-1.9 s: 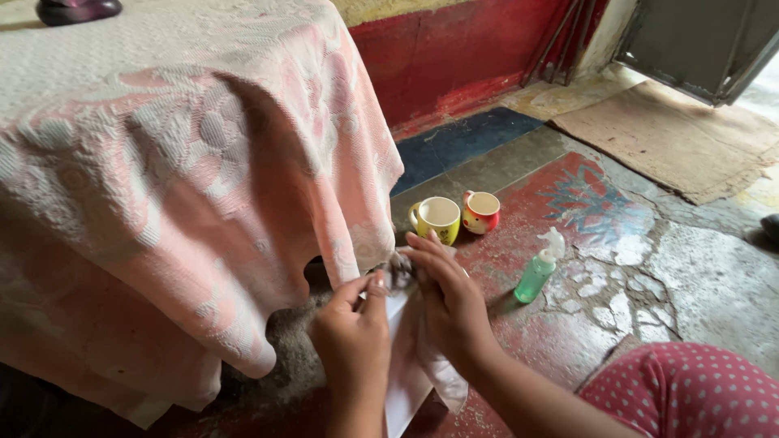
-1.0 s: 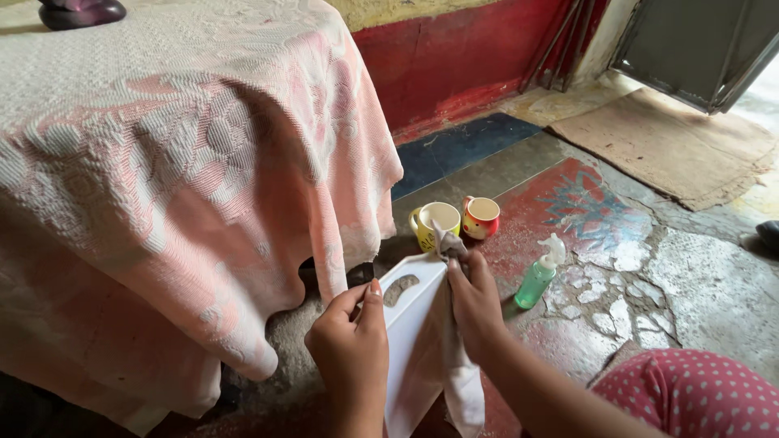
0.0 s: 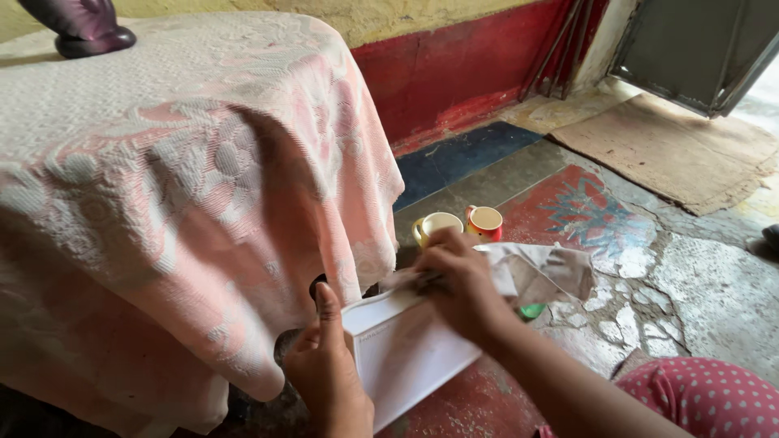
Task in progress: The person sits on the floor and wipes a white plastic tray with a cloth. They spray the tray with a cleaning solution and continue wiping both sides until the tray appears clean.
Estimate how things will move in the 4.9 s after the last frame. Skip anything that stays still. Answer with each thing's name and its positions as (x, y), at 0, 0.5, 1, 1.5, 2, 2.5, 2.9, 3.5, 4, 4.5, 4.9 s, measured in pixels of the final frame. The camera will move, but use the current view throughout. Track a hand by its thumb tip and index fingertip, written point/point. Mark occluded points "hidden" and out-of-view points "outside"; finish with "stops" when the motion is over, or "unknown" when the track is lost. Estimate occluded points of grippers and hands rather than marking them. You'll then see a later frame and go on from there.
white plastic tray with printed picture: (411, 341) (405, 379) (415, 367) (403, 373) (396, 358) (411, 349) (414, 346) (423, 295) (425, 291) (413, 330) (415, 344)
light grey cloth: (523, 274) (464, 288) (478, 289) (479, 286) (493, 314) (501, 317) (505, 363) (450, 307) (433, 335) (487, 335) (497, 378)
left hand: (327, 286)/(340, 346) (319, 289)/(349, 301) (338, 281)/(361, 321) (342, 290)/(354, 328) (336, 298)/(354, 318) (332, 298)/(348, 308) (331, 296)/(346, 309) (307, 301)/(338, 305) (304, 311)/(336, 305) (311, 308)/(343, 316) (362, 320)/(358, 321)
right hand: (421, 287)/(417, 270) (359, 314)/(364, 299) (379, 303)/(381, 292) (386, 305)/(387, 297) (416, 309)/(407, 299) (433, 298)/(414, 284) (469, 271)/(456, 264) (383, 368)/(361, 328) (371, 364)/(363, 308) (476, 256)/(481, 251) (500, 297)/(489, 277)

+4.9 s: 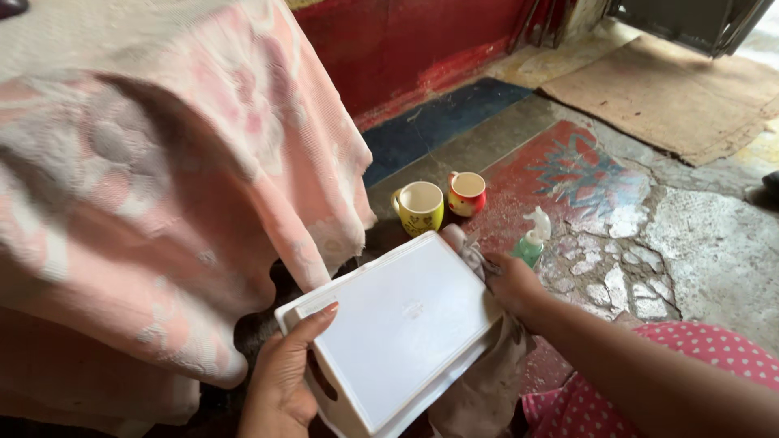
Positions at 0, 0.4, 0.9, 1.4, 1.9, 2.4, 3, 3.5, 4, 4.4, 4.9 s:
white plastic tray with printed picture: (396, 331) (364, 342) (367, 338) (365, 342) (390, 308) (378, 316) (370, 348) (371, 342) (384, 317) (375, 348) (364, 351)
light grey cloth: (487, 359) (495, 342) (485, 342) (431, 300) (358, 366) (364, 364) (432, 307) (445, 316) (356, 339) (427, 282) (378, 328)
left hand: (329, 312)/(331, 311) (325, 314)/(319, 321) (337, 316)/(324, 308) (339, 307)/(325, 299) (299, 289)/(314, 298) (300, 294)/(319, 312) (334, 298)/(330, 304) (333, 296)/(330, 303) (329, 298)/(325, 305) (334, 301)/(333, 308) (321, 302)/(321, 310)
right hand: (488, 274)/(477, 254) (492, 376)/(474, 303) (482, 311)/(478, 296) (447, 299)/(439, 263) (375, 407)/(381, 361) (397, 399)/(390, 367) (443, 320)/(437, 305) (437, 297)/(441, 282) (359, 384)/(351, 336) (418, 313)/(410, 276) (409, 367)/(384, 319)

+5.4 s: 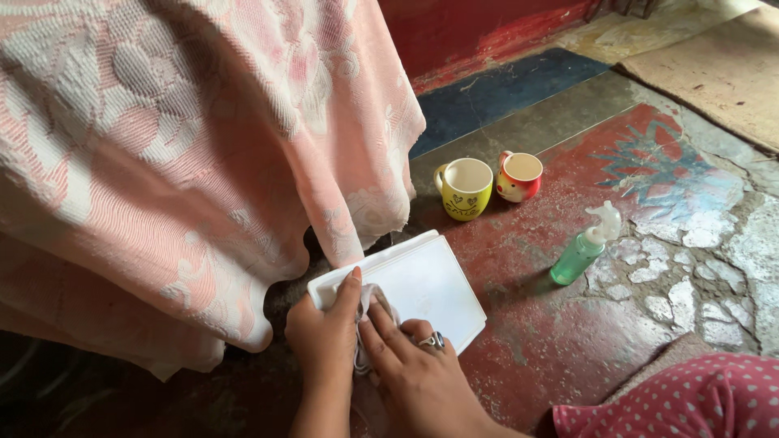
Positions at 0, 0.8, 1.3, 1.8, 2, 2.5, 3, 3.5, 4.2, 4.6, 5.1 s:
white plastic tray with printed picture: (408, 304) (413, 331) (411, 323) (406, 322) (425, 302) (415, 308) (398, 334) (436, 315) (419, 350) (443, 311) (430, 309)
light grey cloth: (372, 319) (389, 283) (409, 256) (440, 271) (376, 314) (369, 328) (489, 321) (568, 331) (547, 292) (392, 333) (481, 262)
left hand: (355, 272)/(352, 279) (360, 261)/(386, 286) (366, 263)/(385, 298) (365, 262)/(373, 310) (358, 265)/(367, 296) (341, 271)/(353, 298) (319, 265)/(345, 293) (307, 298)/(337, 295) (342, 387)/(354, 354) (358, 309)/(376, 303) (379, 303)/(383, 283)
right hand: (398, 374)/(381, 314) (414, 311)/(395, 269) (425, 295)/(415, 266) (442, 301)/(452, 249) (391, 359)/(390, 301) (404, 359)/(391, 311) (493, 276)/(486, 288) (562, 234)/(544, 256) (559, 219)/(527, 250) (420, 369)/(401, 303) (480, 274)/(481, 243)

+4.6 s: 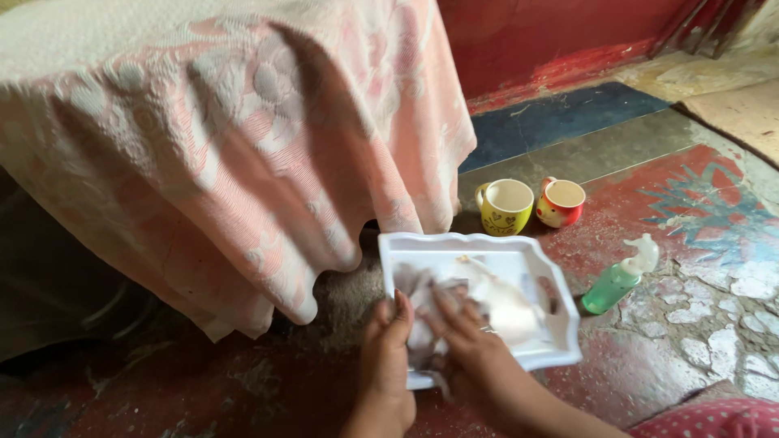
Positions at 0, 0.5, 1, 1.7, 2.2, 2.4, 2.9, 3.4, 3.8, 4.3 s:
white plastic tray with printed picture: (475, 304) (465, 299) (454, 284) (462, 293) (504, 328) (506, 346) (466, 308) (469, 295) (460, 298) (457, 302)
light grey cloth: (426, 319) (513, 270) (471, 321) (463, 309) (458, 294) (463, 297) (517, 309) (452, 338) (490, 323) (494, 320)
left hand: (402, 291)/(417, 290) (424, 286)/(426, 272) (418, 292)/(419, 269) (411, 288)/(413, 270) (446, 300)/(439, 270) (460, 342)/(453, 277) (425, 333)/(415, 246) (434, 292)/(416, 257) (440, 296)/(417, 255) (438, 290)/(411, 256)
right hand: (447, 354)/(438, 294) (511, 280)/(515, 253) (450, 344)/(478, 352) (462, 330)/(466, 311) (461, 333)/(448, 308) (481, 311)/(463, 282) (517, 305)/(527, 282) (456, 358)/(450, 315) (484, 326)/(491, 294) (486, 333)/(488, 293)

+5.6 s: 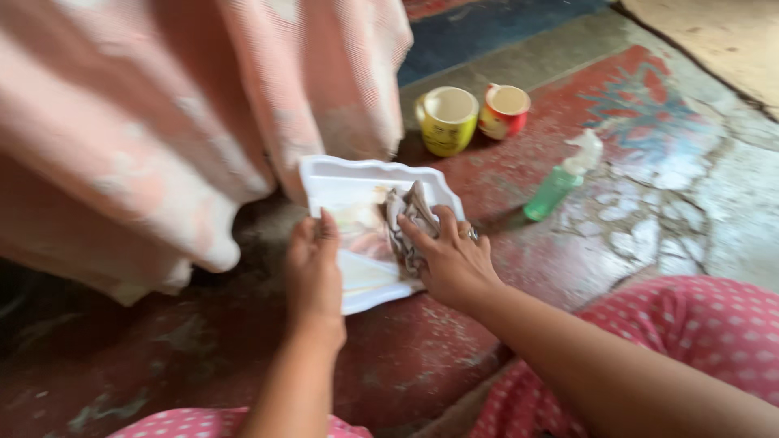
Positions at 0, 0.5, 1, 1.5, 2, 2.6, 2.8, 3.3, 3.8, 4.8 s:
white plastic tray with printed picture: (375, 234) (380, 231) (387, 222) (394, 238) (391, 232) (389, 222) (388, 242) (381, 233) (382, 241) (389, 236)
light grey cloth: (411, 225) (347, 239) (349, 214) (411, 212) (417, 277) (394, 284) (397, 258) (349, 266) (409, 245) (360, 246)
left hand: (324, 213)/(340, 220) (317, 211)/(333, 222) (335, 212)/(334, 207) (361, 225)/(357, 205) (353, 221)/(345, 199) (331, 218)/(340, 205) (333, 217)/(341, 203) (311, 214)/(330, 210) (330, 213)/(335, 206) (337, 214)/(344, 204)
right hand: (425, 271)/(403, 219) (370, 292)/(345, 245) (378, 288)/(344, 241) (429, 240)/(410, 196) (409, 253)/(440, 280) (389, 257)/(376, 271) (410, 238)/(401, 234) (366, 323)/(328, 282) (408, 254)/(414, 228) (369, 289)/(377, 233)

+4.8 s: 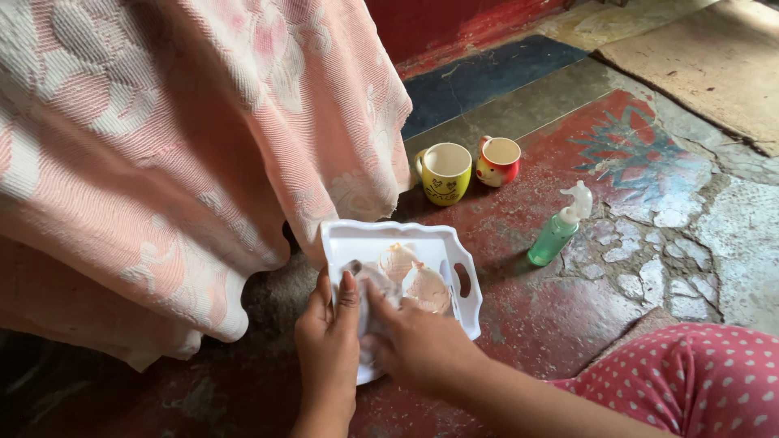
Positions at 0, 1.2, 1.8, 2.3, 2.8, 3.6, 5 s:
light grey cloth: (371, 298) (413, 282) (405, 283) (387, 291) (369, 301) (433, 264) (402, 239)
left hand: (348, 275)/(353, 260) (350, 319)/(343, 264) (356, 315)/(343, 267) (357, 290)/(341, 262) (357, 285)/(345, 264) (355, 278)/(342, 259) (360, 277)/(352, 252)
right hand: (382, 342)/(387, 283) (419, 307)/(417, 263) (413, 309)/(409, 259) (403, 326)/(396, 280) (395, 339)/(379, 293) (458, 266)/(449, 241) (399, 226)/(413, 224)

